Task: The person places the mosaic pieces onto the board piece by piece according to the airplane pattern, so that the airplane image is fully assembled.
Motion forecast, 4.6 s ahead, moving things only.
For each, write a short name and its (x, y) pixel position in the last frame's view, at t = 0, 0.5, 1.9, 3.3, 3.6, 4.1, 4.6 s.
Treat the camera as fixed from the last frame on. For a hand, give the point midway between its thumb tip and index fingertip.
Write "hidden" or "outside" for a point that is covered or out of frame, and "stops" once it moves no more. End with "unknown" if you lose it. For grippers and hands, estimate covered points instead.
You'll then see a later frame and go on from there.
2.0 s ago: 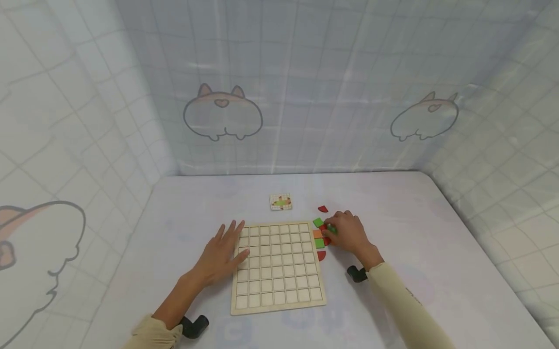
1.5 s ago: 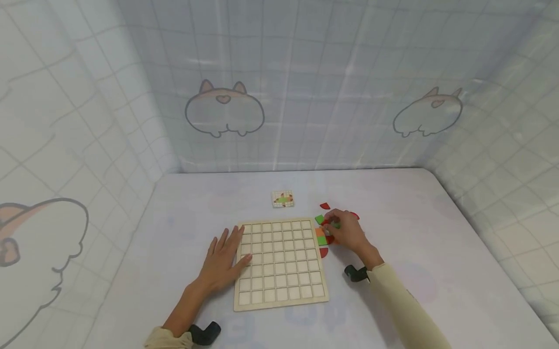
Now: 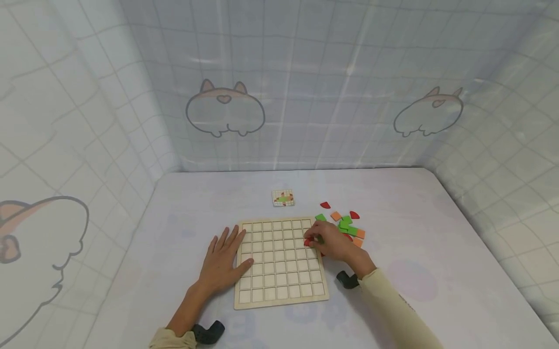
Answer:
orange square tile: (320, 231) (320, 231) (320, 231) (322, 232) (322, 231) (324, 229) (314, 256)
right hand: (299, 245) (301, 243) (312, 229) (315, 233) (317, 235) (322, 240) (311, 263)

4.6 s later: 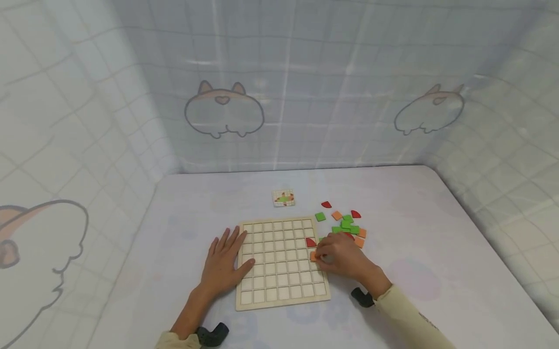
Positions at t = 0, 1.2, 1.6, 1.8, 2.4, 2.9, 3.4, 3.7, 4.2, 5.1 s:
red quarter-circle tile: (325, 251) (325, 251) (325, 251) (325, 251) (326, 250) (329, 255) (323, 261) (316, 265) (315, 263) (314, 261)
right hand: (311, 263) (301, 250) (304, 252) (313, 253) (317, 257) (319, 261) (313, 267) (308, 269) (310, 263) (320, 247)

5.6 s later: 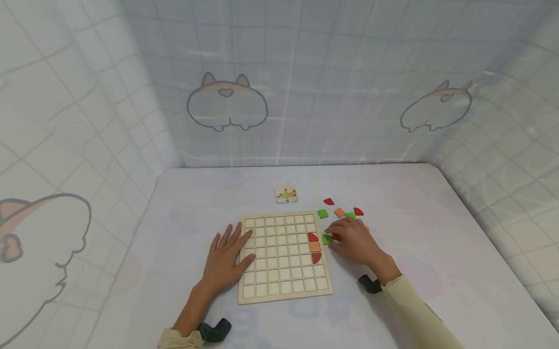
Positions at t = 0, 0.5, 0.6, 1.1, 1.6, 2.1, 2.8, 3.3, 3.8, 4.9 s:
orange square tile: hidden (345, 236) (345, 235) (311, 246) (304, 247) stops
orange square tile: (340, 212) (340, 212) (340, 212) (340, 212) (340, 212) (340, 212) (339, 212) (331, 219) (308, 259) (306, 258)
right hand: (322, 241) (335, 243) (335, 242) (302, 250) (296, 253) (297, 254) (335, 218) (322, 224) (303, 265) (298, 256)

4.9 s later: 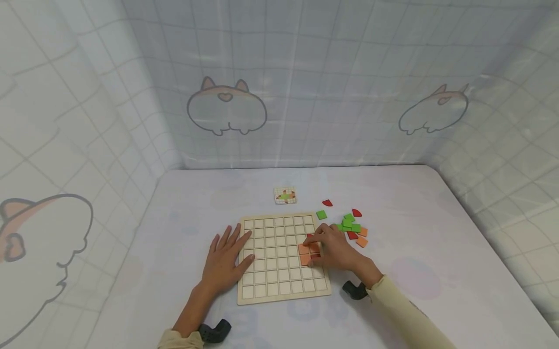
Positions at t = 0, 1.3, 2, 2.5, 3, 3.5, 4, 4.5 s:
green square tile: (321, 214) (321, 214) (321, 219) (300, 235) (292, 251) stops
right hand: (297, 258) (306, 237) (315, 225) (295, 239) (287, 256) (286, 256) (313, 243) (338, 232)

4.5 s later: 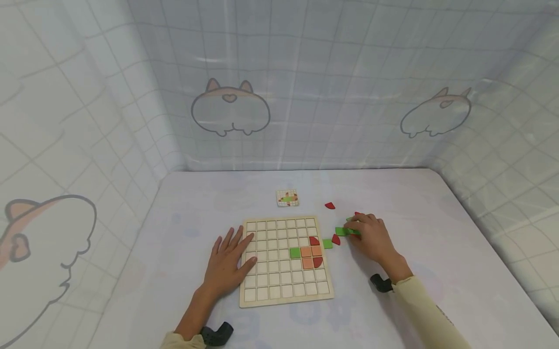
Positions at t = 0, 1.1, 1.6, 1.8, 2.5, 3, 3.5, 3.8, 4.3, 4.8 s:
green square tile: (351, 228) (297, 268) (296, 264) stops
red quarter-circle tile: (356, 238) (356, 238) (356, 238) (356, 238) (356, 239) (356, 239) (343, 234) (315, 227) (289, 226) (285, 233)
right hand: (341, 234) (284, 275) (286, 274) (286, 273) (327, 249) (349, 243) (333, 239) (307, 230) (283, 226) (274, 229)

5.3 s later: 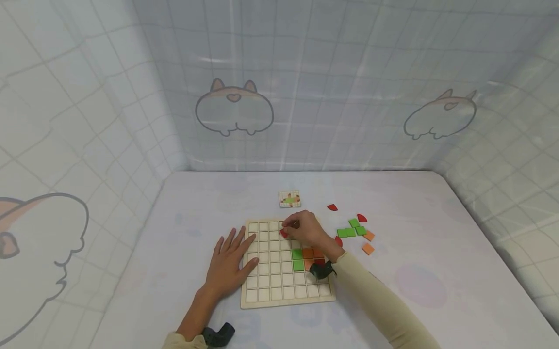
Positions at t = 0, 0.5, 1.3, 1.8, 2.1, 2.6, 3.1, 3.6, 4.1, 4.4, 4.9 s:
orange square tile: (369, 237) (369, 237) (369, 237) (369, 237) (369, 237) (367, 234) (370, 232) (322, 236) (288, 246) stops
right hand: (275, 229) (272, 228) (273, 239) (290, 234) (314, 235) (354, 238) (365, 234) (316, 237) (279, 251) (274, 251) (286, 251)

